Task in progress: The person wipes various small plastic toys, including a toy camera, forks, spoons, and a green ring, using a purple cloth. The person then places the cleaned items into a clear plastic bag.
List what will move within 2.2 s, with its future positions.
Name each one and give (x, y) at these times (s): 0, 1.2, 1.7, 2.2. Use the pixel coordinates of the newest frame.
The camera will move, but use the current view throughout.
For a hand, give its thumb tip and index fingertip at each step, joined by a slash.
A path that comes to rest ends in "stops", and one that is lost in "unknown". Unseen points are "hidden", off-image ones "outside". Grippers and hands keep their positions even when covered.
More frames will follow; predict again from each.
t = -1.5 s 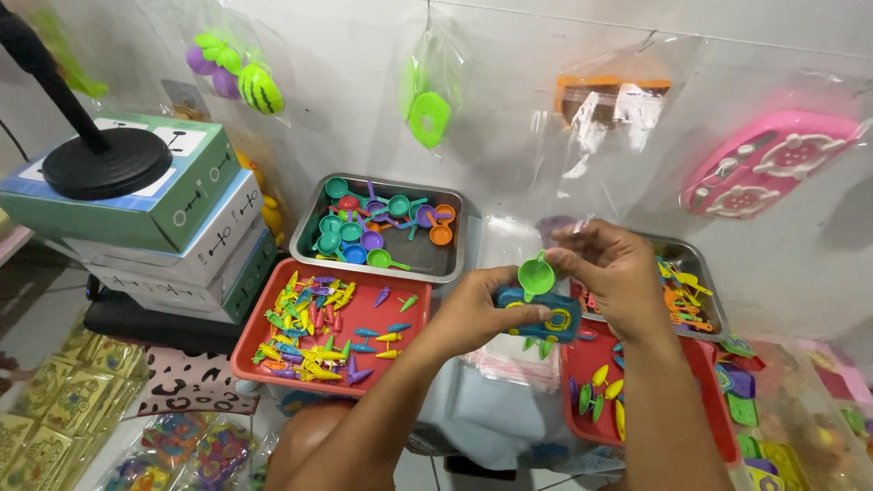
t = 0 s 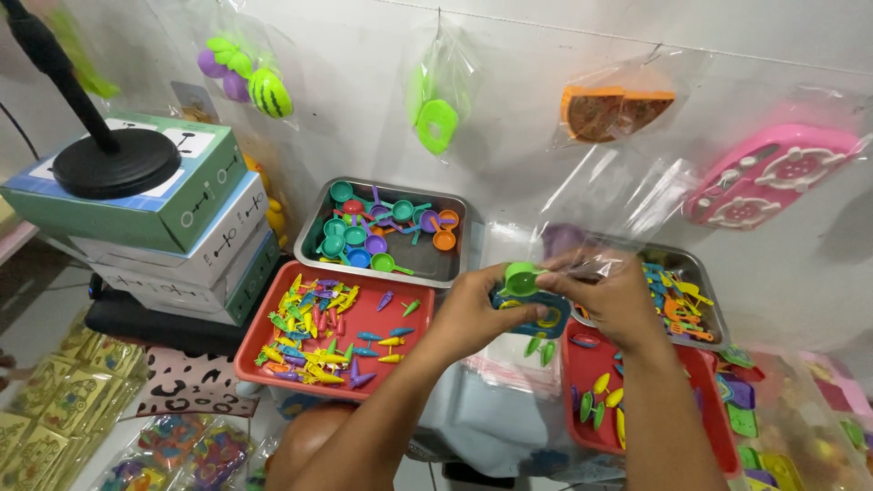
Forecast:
green toy pan: (521, 280) (472, 249) (492, 269) (509, 287)
blue toy camera: (537, 312) (504, 271) (517, 289) (526, 297)
clear plastic bag: (600, 211) (505, 254) (533, 269) (558, 267)
teal toy pan: hidden (486, 330) (627, 240) (645, 293)
left hand: (547, 316)/(534, 291) (506, 266)/(497, 243) (517, 293)/(516, 269) (529, 303)/(532, 280)
right hand: (541, 280)/(550, 268) (469, 308)/(488, 304) (647, 216)/(655, 215) (673, 257)/(665, 247)

